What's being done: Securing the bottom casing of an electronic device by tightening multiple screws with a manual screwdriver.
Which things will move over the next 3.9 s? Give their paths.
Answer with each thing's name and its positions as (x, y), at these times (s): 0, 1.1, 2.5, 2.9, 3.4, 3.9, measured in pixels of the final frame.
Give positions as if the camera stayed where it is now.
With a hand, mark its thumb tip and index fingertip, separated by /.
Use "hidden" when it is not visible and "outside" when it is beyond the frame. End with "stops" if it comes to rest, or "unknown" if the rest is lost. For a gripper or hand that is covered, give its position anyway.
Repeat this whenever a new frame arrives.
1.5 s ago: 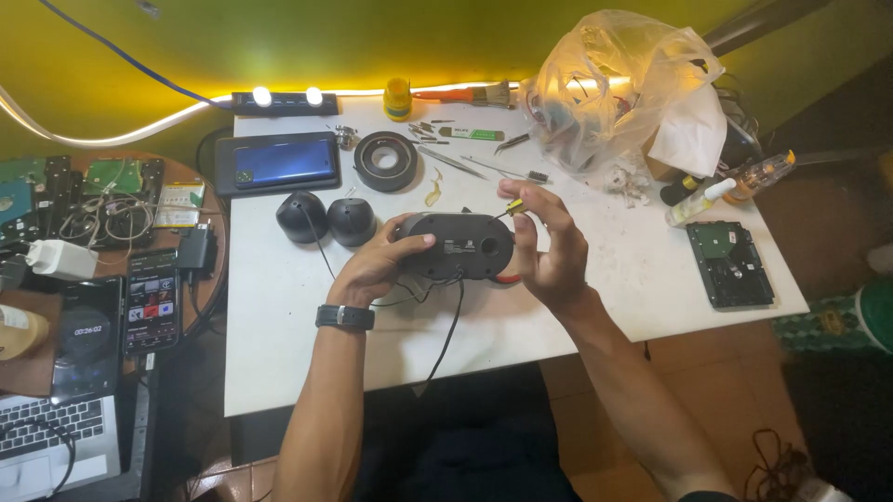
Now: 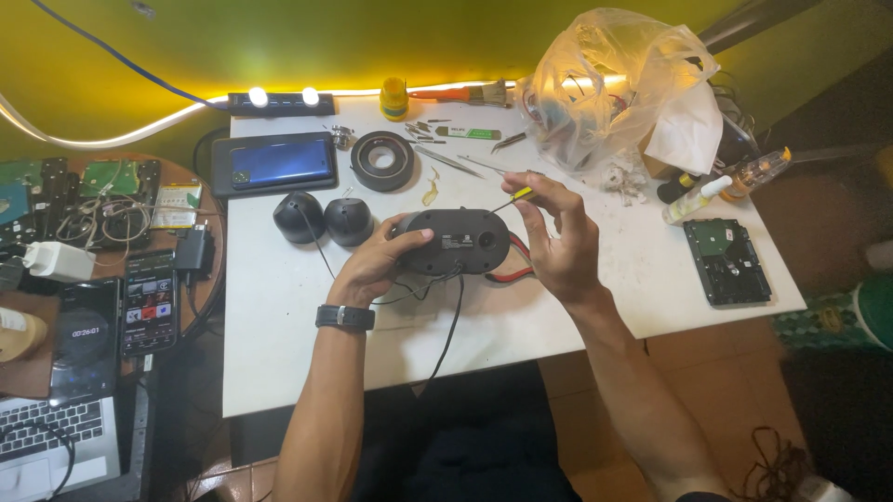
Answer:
yellow and black screwdriver: (518, 197) (568, 195) (512, 205) (520, 202) (511, 198) (513, 197)
right hand: (519, 205)/(529, 175) (582, 200)/(615, 175) (512, 211)/(519, 193) (520, 209)/(534, 187) (506, 206)/(522, 180) (508, 207)/(528, 177)

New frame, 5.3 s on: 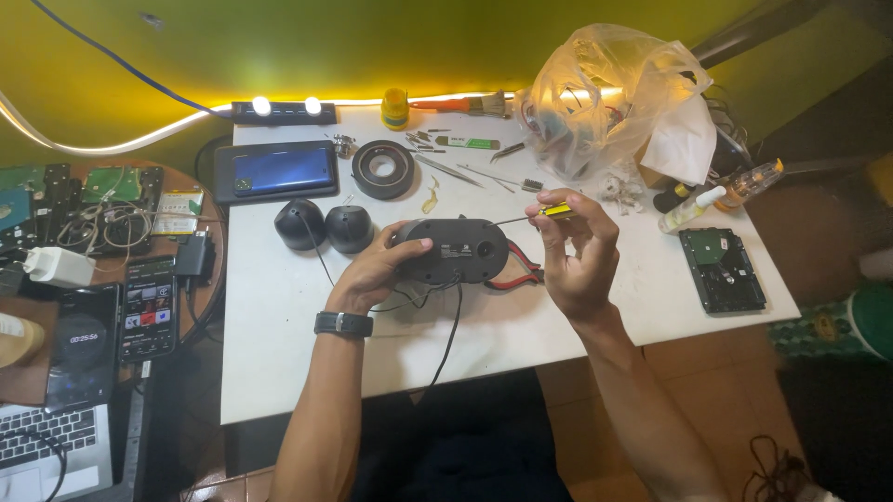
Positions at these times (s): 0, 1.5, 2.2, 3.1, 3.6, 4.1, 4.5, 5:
yellow and black screwdriver: (543, 213) (568, 258) (525, 241) (512, 233) (513, 204) (565, 217) (557, 226) (514, 235)
left hand: (441, 241)/(421, 220) (441, 270)/(420, 221) (440, 262)/(419, 220) (439, 255)/(419, 221) (439, 242)/(419, 219) (439, 248)/(418, 220) (442, 259)/(420, 218) (440, 255)/(419, 219)
right hand: (542, 217)/(572, 195) (571, 264)/(614, 274) (524, 245)/(542, 244) (510, 236)/(523, 231) (522, 210)/(527, 188) (587, 229)/(612, 205) (575, 236)/(602, 215) (516, 243)/(526, 232)

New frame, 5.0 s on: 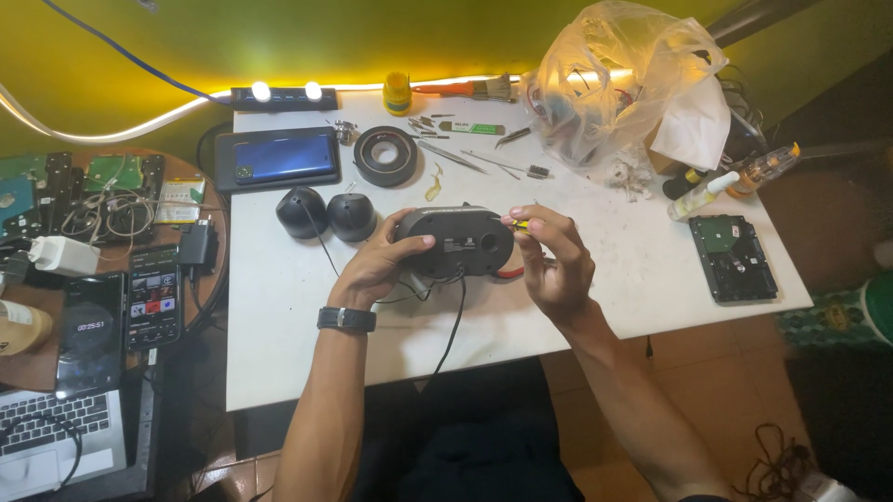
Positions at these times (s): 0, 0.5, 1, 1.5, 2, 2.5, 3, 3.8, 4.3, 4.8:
black oval speaker unit with cables: (455, 243) (454, 243) (455, 244) (451, 209) stops
yellow and black screwdriver: (518, 223) (601, 270) (578, 279) (592, 227) (562, 233) (532, 223) (520, 219) (519, 223) (522, 228) (560, 221)
left hand: (442, 243)/(422, 207) (444, 244)/(423, 206) (445, 250)/(424, 206) (442, 208)/(416, 174) (446, 209)/(418, 176) (442, 197)/(420, 176) stops
right hand: (520, 231)/(530, 219) (621, 284)/(672, 269) (597, 292)/(635, 280) (610, 240)/(650, 226) (577, 248)/(606, 230) (533, 231)/(553, 216) (514, 232)/(533, 208) (518, 229)/(534, 207) (522, 233)/(539, 221) (570, 226)/(605, 208)

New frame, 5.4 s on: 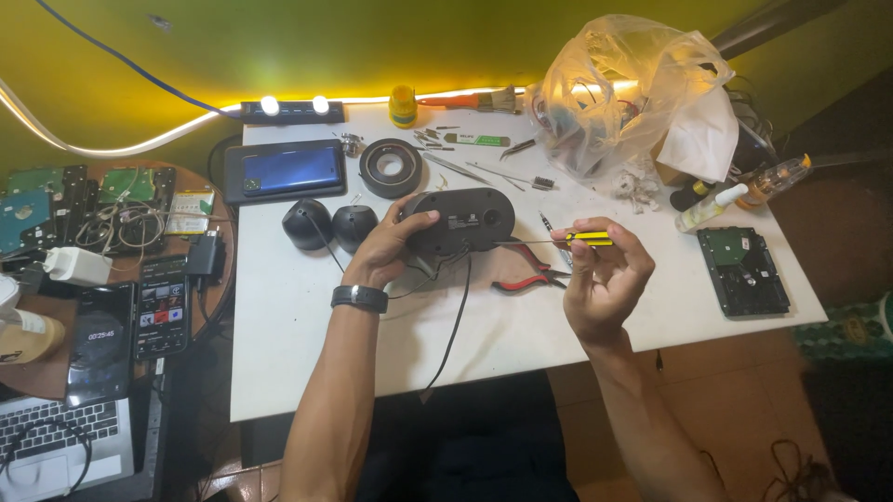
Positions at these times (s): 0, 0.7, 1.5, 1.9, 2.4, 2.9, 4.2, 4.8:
yellow and black screwdriver: (568, 240) (592, 254) (576, 270) (547, 269) (529, 269) (515, 268) (518, 251) (523, 246)
right hand: (580, 245)/(611, 229) (610, 263)/(647, 249) (589, 280)/(624, 274) (556, 280)/(584, 274) (532, 279)/(546, 275) (514, 277)/(524, 273) (512, 254)/(528, 248) (519, 252)/(537, 236)

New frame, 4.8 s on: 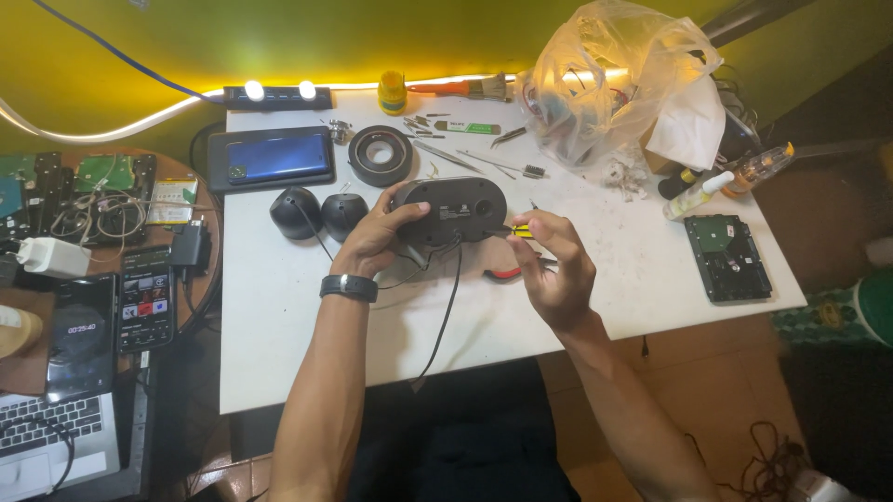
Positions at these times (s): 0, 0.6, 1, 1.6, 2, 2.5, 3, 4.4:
yellow and black screwdriver: (516, 231) (517, 234) (514, 235) (530, 244) (532, 248) (562, 249) (610, 240) (554, 262)
right hand: (512, 238)/(531, 221) (522, 243)/(537, 227) (511, 239)/(527, 229) (532, 251)/(554, 241) (536, 256)/(558, 245) (567, 257)/(604, 243) (629, 243)/(674, 234) (559, 272)/(593, 268)

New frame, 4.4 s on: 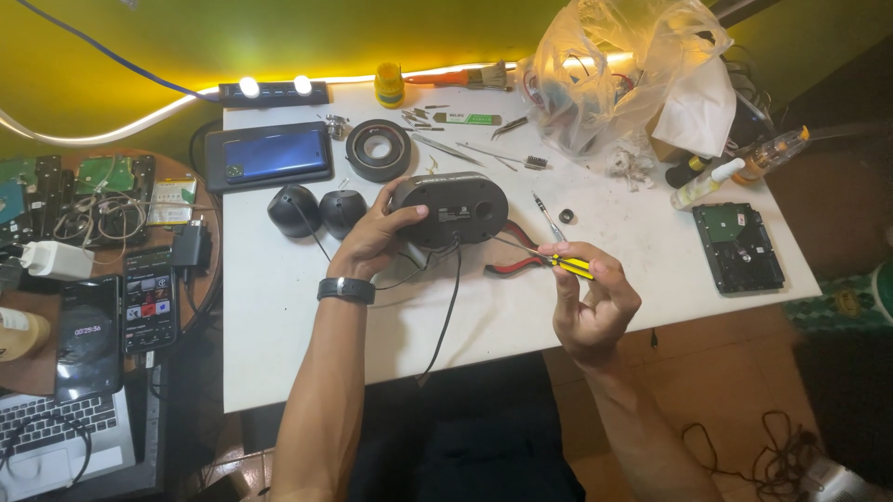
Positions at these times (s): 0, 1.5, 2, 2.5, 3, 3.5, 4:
yellow and black screwdriver: (553, 259) (509, 251) (507, 245) (518, 259) (540, 278) (567, 273) (573, 268)
right hand: (558, 269)/(593, 265) (503, 266)/(519, 250) (506, 254)/(516, 248) (506, 265)/(540, 261) (528, 285)/(555, 281) (567, 280)/(600, 278) (576, 276)/(610, 269)

